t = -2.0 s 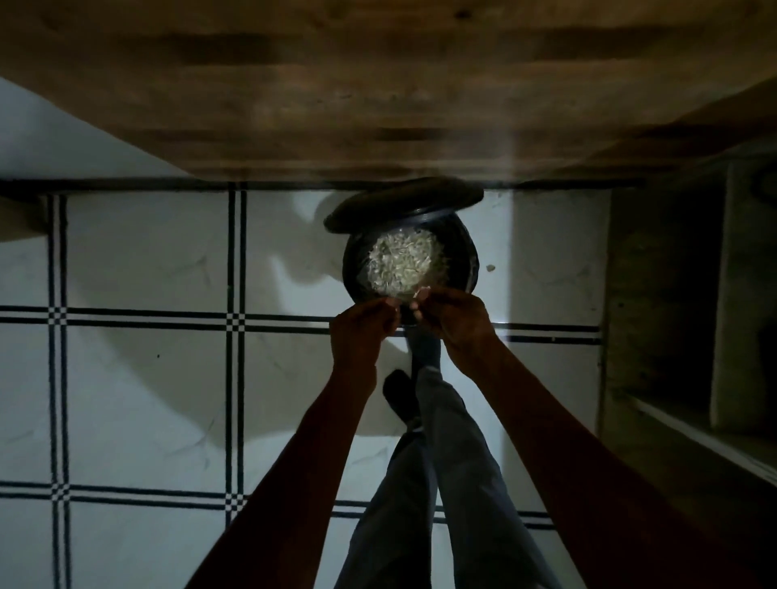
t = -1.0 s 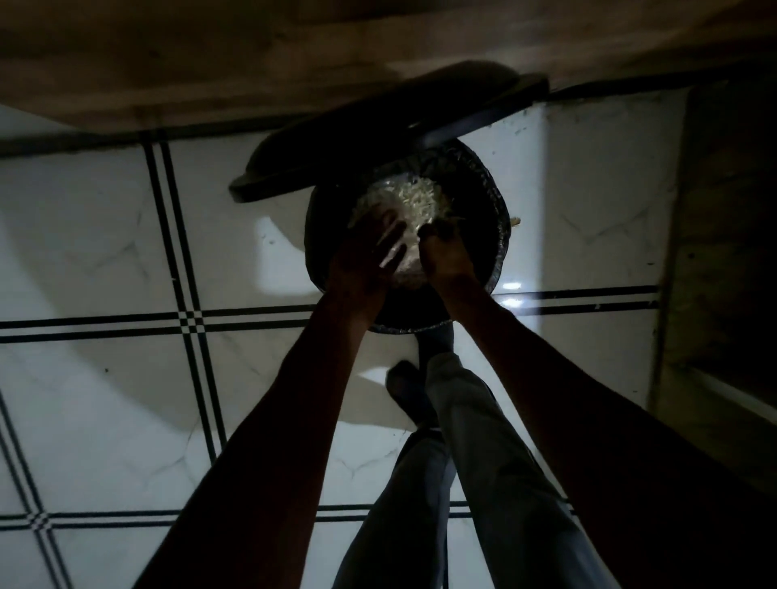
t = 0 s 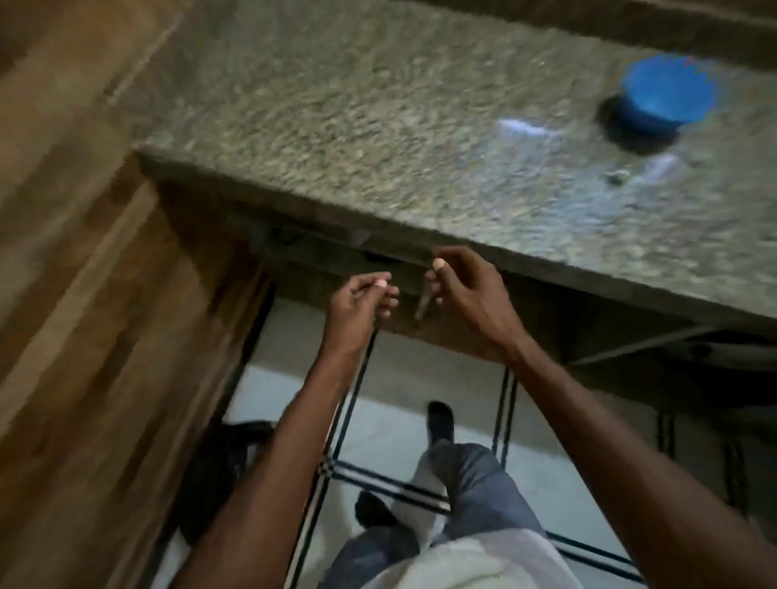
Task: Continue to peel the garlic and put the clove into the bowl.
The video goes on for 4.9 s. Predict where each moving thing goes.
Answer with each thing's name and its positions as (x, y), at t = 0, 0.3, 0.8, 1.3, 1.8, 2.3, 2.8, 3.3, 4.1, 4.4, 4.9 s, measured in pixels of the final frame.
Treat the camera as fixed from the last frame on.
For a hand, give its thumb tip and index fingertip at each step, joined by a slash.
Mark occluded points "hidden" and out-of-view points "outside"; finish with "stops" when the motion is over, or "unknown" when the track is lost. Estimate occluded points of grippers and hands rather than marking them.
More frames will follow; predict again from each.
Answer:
garlic bulb with stem: (618, 177) (618, 177) (618, 177) (618, 177) (616, 164) (656, 159) (657, 180) (649, 189) (633, 180) stops
peeled garlic clove: hidden hidden (729, 98) (689, 106) (643, 121) stops
left hand: (382, 288)/(388, 283) (563, 191)/(565, 189) (577, 174)/(574, 164) (606, 157)/(604, 148) (620, 161)/(614, 162) (656, 160)/(649, 157) (658, 179)/(647, 177) (648, 189)/(637, 192) (630, 180)/(619, 189) (623, 188)/(618, 191) (618, 190)/(623, 193)
right hand: (439, 262)/(432, 255) (655, 199)/(643, 195) (708, 150)/(708, 143) (715, 84)/(709, 82) (695, 95)/(689, 93) (660, 165)/(650, 161) (662, 180)/(652, 172) (650, 185)/(643, 180) (637, 178)/(633, 173) (637, 179)/(633, 171) (641, 183)/(635, 173)

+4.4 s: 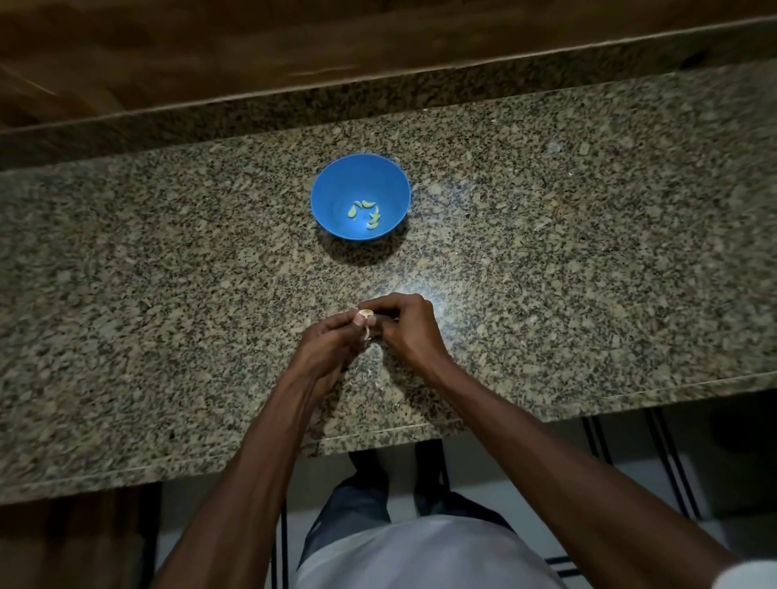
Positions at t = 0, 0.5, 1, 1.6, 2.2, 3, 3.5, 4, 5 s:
garlic bulb with stem: (365, 319) (365, 324) (367, 324) (366, 322) (375, 301) (363, 319) (369, 310) stops
small garlic clove: hidden hidden hidden hidden (349, 329) (341, 331) (357, 341) (367, 337) (373, 332)
left hand: (365, 325)/(368, 320) (361, 330)/(370, 325) (366, 326)/(361, 322) (361, 323)/(357, 320) (350, 335)/(348, 325) (342, 337)/(339, 325) (354, 345)/(352, 340) (360, 344)/(360, 334) (353, 346)/(340, 328)
right hand: (369, 319)/(363, 308) (374, 323)/(366, 311) (367, 322)/(364, 311) (364, 321)/(365, 316) (369, 305)/(365, 291) (379, 321)/(367, 316) (361, 348)/(360, 345) (373, 351)/(365, 337) (380, 331)/(388, 343)

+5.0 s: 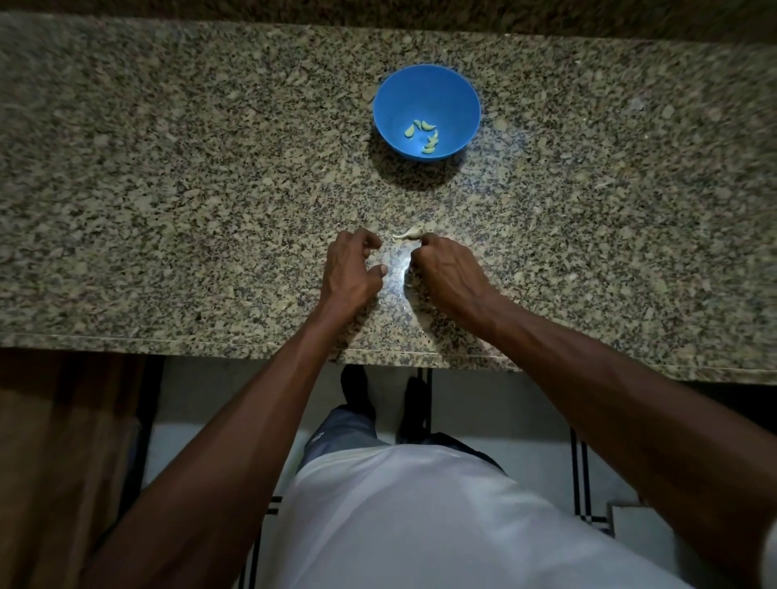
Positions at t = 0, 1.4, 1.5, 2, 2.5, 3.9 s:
left hand: (388, 267)/(378, 247) (402, 253)/(404, 249) (399, 254)/(400, 252) (400, 264)/(402, 263) (408, 260)/(409, 256) (409, 252)/(408, 256)
right hand: (421, 255)/(426, 269) (408, 253)/(412, 262) (408, 256)/(410, 267) (416, 267)/(414, 268) (424, 264)/(421, 264) (420, 253)/(422, 254)

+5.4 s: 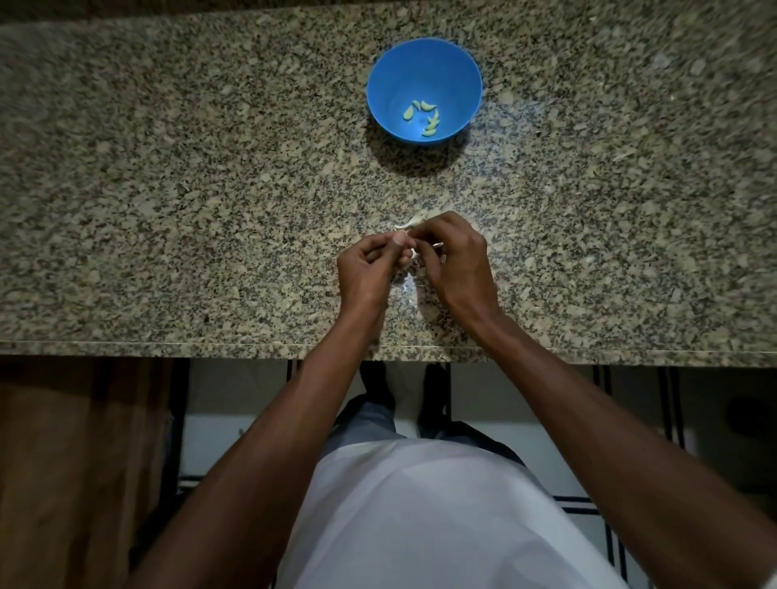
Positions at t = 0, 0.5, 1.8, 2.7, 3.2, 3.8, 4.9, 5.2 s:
small knife: (436, 245) hidden (429, 272) hidden hidden hidden hidden hidden
left hand: (401, 241)/(398, 242) (400, 251)/(398, 241) (401, 258)/(412, 258) (404, 250)/(400, 242) (410, 245)/(405, 238) (403, 236)/(403, 237) (405, 244)/(403, 236) (405, 243)/(404, 237)
right hand: (417, 240)/(418, 236) (438, 258)/(431, 253) (419, 247)/(411, 243) (417, 247)/(411, 243) (413, 243)/(423, 236) (418, 254)/(419, 239) stops

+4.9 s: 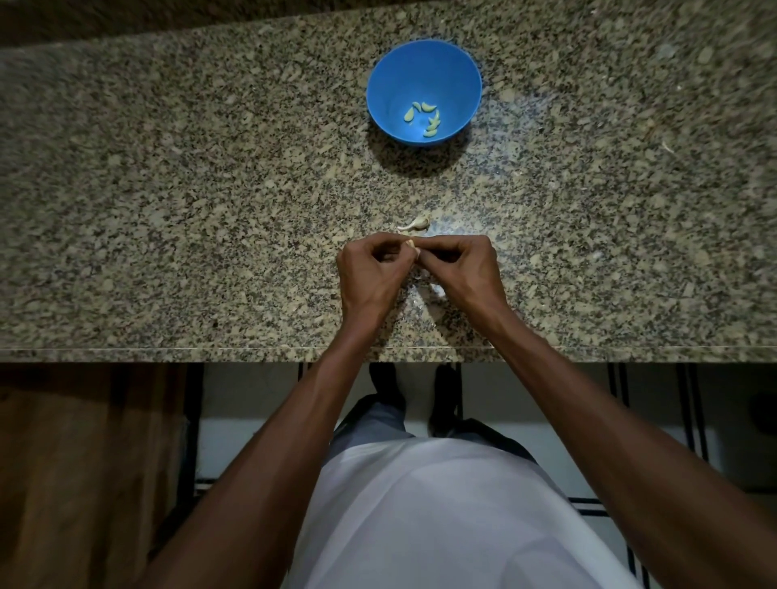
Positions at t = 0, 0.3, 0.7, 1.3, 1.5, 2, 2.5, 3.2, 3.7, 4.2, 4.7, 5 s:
garlic bulb with stem: (419, 223) (419, 223) (419, 223) (419, 223) (419, 223) (419, 223) (419, 223) (419, 223) (419, 223) (419, 223) (419, 215) (424, 207)
small garlic clove: (412, 245) (414, 246) (415, 246) (413, 244) (409, 246) (410, 248) (417, 236) (408, 242) (425, 248) (458, 218) (470, 215) (470, 215)
small knife: hidden hidden hidden (452, 251) hidden hidden hidden (412, 231) (445, 230) (476, 229) (508, 228) hidden
left hand: (407, 245)/(405, 237) (407, 244)/(406, 238) (404, 251)/(399, 248) (413, 252)/(406, 247) (411, 252)/(401, 248) (407, 251)/(402, 246) (414, 230)/(407, 233) (399, 238)/(398, 245) (385, 247)/(377, 250) (394, 228)/(393, 239) (413, 216)/(408, 213) (390, 225)/(393, 204)
right hand: (417, 252)/(417, 242) (417, 250)/(417, 239) (418, 252)/(417, 239) (416, 250)/(417, 240) (413, 250)/(412, 247) (411, 246)/(417, 245) (419, 236)/(418, 237) (406, 237)/(403, 225) (424, 250)/(427, 246) (464, 216)/(461, 209) (489, 225)/(486, 215) (469, 270)/(459, 269)

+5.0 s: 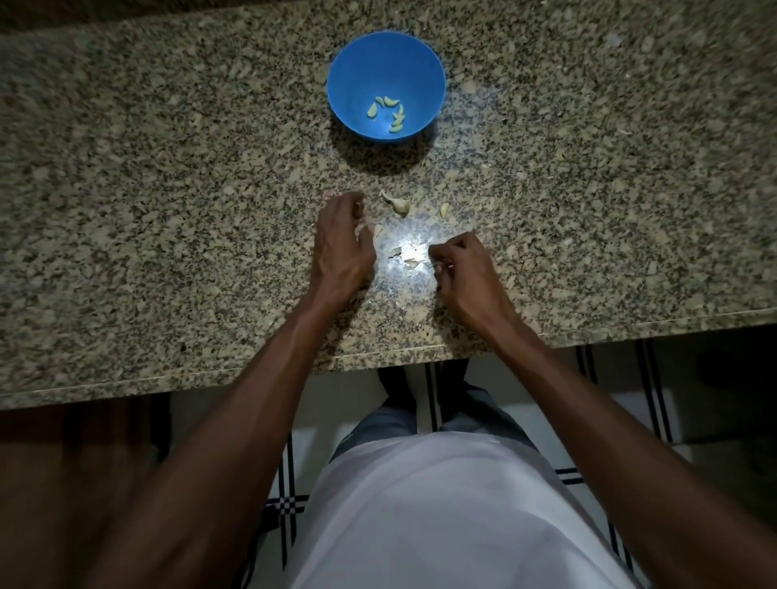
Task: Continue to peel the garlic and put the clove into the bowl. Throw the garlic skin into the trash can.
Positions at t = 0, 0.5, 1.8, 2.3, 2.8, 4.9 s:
garlic skin scraps: (404, 257) (404, 257) (394, 292) (379, 279) (238, 405) outside
left hand: (365, 227)/(366, 204) (384, 270)/(387, 242) (382, 297)/(393, 295) (367, 286)/(367, 282) (233, 416)/(230, 417) outside
right hand: (449, 266)/(439, 266) (421, 268)/(413, 255) (404, 303)/(402, 304) (387, 276)/(383, 278) (232, 404)/(231, 408) outside

